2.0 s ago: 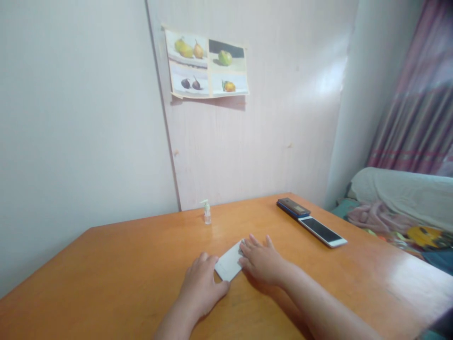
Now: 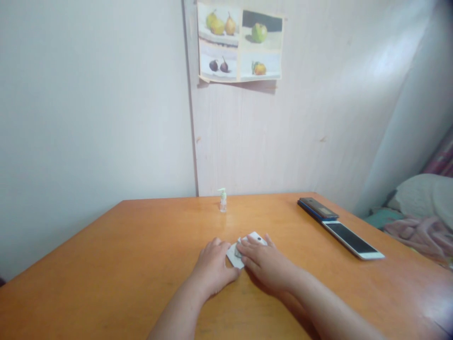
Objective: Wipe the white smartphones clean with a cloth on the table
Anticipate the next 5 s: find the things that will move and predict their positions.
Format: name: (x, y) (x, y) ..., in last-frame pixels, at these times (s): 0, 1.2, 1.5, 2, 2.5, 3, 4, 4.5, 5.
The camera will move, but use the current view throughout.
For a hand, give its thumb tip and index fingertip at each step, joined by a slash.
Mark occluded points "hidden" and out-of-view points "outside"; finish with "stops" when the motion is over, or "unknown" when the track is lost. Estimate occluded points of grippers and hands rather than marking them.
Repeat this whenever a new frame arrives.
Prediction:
white smartphone: (246, 250) (246, 242) (249, 242) (250, 243) (250, 242) (245, 246) (246, 249) (247, 249) (250, 253)
small gray cleaning cloth: (239, 250) (253, 229) (257, 227) (261, 230) (264, 230) (254, 235) (251, 248) (251, 245) (256, 240)
left hand: (236, 270)/(234, 255) (242, 247)/(240, 261) (242, 246)/(238, 262) (241, 246)/(239, 262) (238, 243)/(238, 256) (234, 241)/(234, 248) (242, 270)/(237, 248) (243, 270)/(239, 248) (245, 274)/(241, 248)
right hand: (247, 260)/(237, 251) (255, 231)/(252, 235) (257, 229)/(253, 233) (260, 226)/(256, 233) (264, 224)/(259, 225) (258, 233)/(254, 236) (257, 249)/(257, 250) (255, 246)/(255, 250) (257, 242)/(256, 246)

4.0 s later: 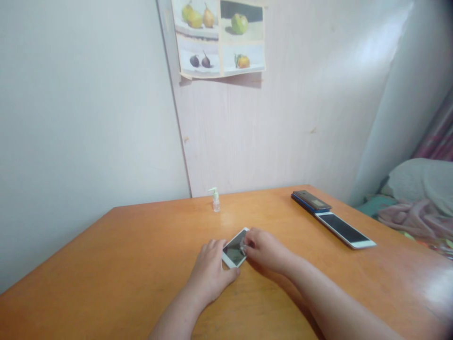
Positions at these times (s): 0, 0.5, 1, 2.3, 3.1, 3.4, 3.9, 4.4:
small gray cleaning cloth: (243, 246) (244, 243) (249, 238) (240, 234) (228, 249) (245, 236) (236, 252) (242, 253)
left hand: (235, 269)/(230, 248) (235, 270)/(231, 247) (237, 273)/(233, 247) (235, 269)/(224, 235) stops
right hand: (250, 246)/(249, 247) (248, 244)/(248, 248) (250, 240)/(249, 243) (239, 245)/(235, 237) (234, 261)/(226, 248) (243, 252)/(237, 242) (243, 269)/(234, 261) (249, 270)/(241, 265)

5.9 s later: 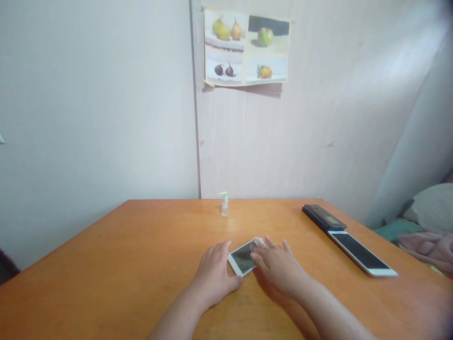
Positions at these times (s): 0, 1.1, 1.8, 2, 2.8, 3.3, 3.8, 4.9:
small gray cleaning cloth: (257, 246) (256, 241) (237, 254) (260, 240) (266, 245) (268, 243) (251, 244) (244, 259)
right hand: (253, 257)/(248, 255) (252, 253)/(246, 245) (241, 266)/(232, 258) (257, 254)/(251, 247) (264, 253)/(262, 256) (262, 255)/(263, 260) (248, 257)/(243, 253) (249, 279)/(239, 272)

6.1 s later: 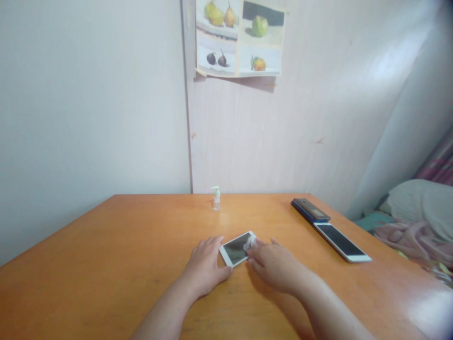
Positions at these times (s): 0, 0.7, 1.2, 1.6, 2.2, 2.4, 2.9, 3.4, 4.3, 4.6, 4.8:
small gray cleaning cloth: (250, 244) (241, 240) (235, 250) (233, 241) (221, 247) (220, 249) (235, 251) (233, 248) stops
left hand: (229, 268)/(226, 240) (228, 268)/(228, 244) (238, 244)/(237, 246) (225, 232)/(228, 241) (216, 226)/(221, 234) (217, 228)/(222, 235) (220, 228)/(217, 226) (236, 245)/(235, 246) (232, 238)/(230, 243) (238, 243)/(238, 243) (241, 245)/(239, 242)
right hand: (251, 260)/(250, 263) (242, 247)/(247, 264) (242, 235)/(240, 243) (242, 233)/(243, 240) (242, 234)/(242, 228) (229, 255)/(226, 235) (239, 236)/(241, 249) unknown

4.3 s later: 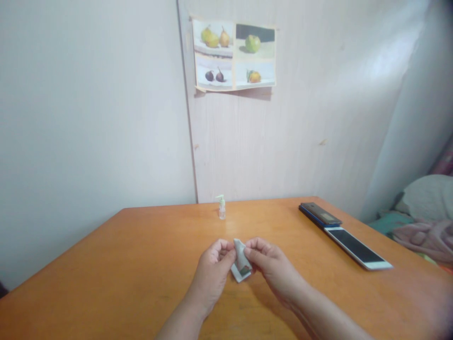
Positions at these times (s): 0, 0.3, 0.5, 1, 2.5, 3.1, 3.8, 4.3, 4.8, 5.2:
small gray cleaning cloth: (241, 256) (241, 253) (241, 257) (265, 236) (241, 261) (255, 244) (244, 264) (257, 257) (269, 252) (265, 251)
left hand: (240, 248)/(238, 254) (246, 254)/(246, 253) (249, 255)/(247, 252) (240, 264)/(232, 248) (239, 278)/(234, 251) (241, 280)/(235, 251) (241, 279)/(235, 249) (240, 280)/(237, 253) (240, 280)/(237, 258) (241, 279)/(238, 264)
right hand: (244, 249)/(246, 257) (244, 248)/(248, 253) (243, 249)/(241, 250) (266, 237)/(269, 245) (250, 261)/(244, 266) (256, 247)/(253, 248) (253, 264)/(251, 267) (264, 260)/(264, 263) (271, 257)/(270, 257) (269, 254)/(267, 254)

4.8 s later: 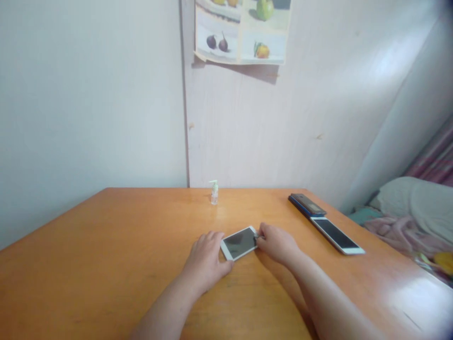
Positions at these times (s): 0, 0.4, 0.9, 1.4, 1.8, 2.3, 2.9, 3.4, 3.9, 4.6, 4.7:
small gray cleaning cloth: (258, 237) (254, 236) (249, 233) (246, 224) (249, 225) (255, 229) (258, 216) (239, 227) (233, 231) (257, 219) (238, 227)
left hand: (228, 262)/(227, 242) (230, 261)/(227, 247) (227, 255)/(226, 244) (229, 244)/(225, 248) (228, 249)/(223, 246) (225, 259)/(220, 238) (228, 256)/(231, 233) (230, 247)/(231, 244) (229, 248)/(230, 247) stops
right hand: (260, 241)/(259, 242) (258, 239)/(255, 238) (253, 236)/(251, 236) (248, 227)/(247, 230) (251, 230)/(248, 230) (257, 233)/(255, 233) (261, 219)/(259, 222) (246, 230)/(243, 229) (242, 235)/(238, 236) (258, 223)/(255, 224) (246, 232)/(242, 233)

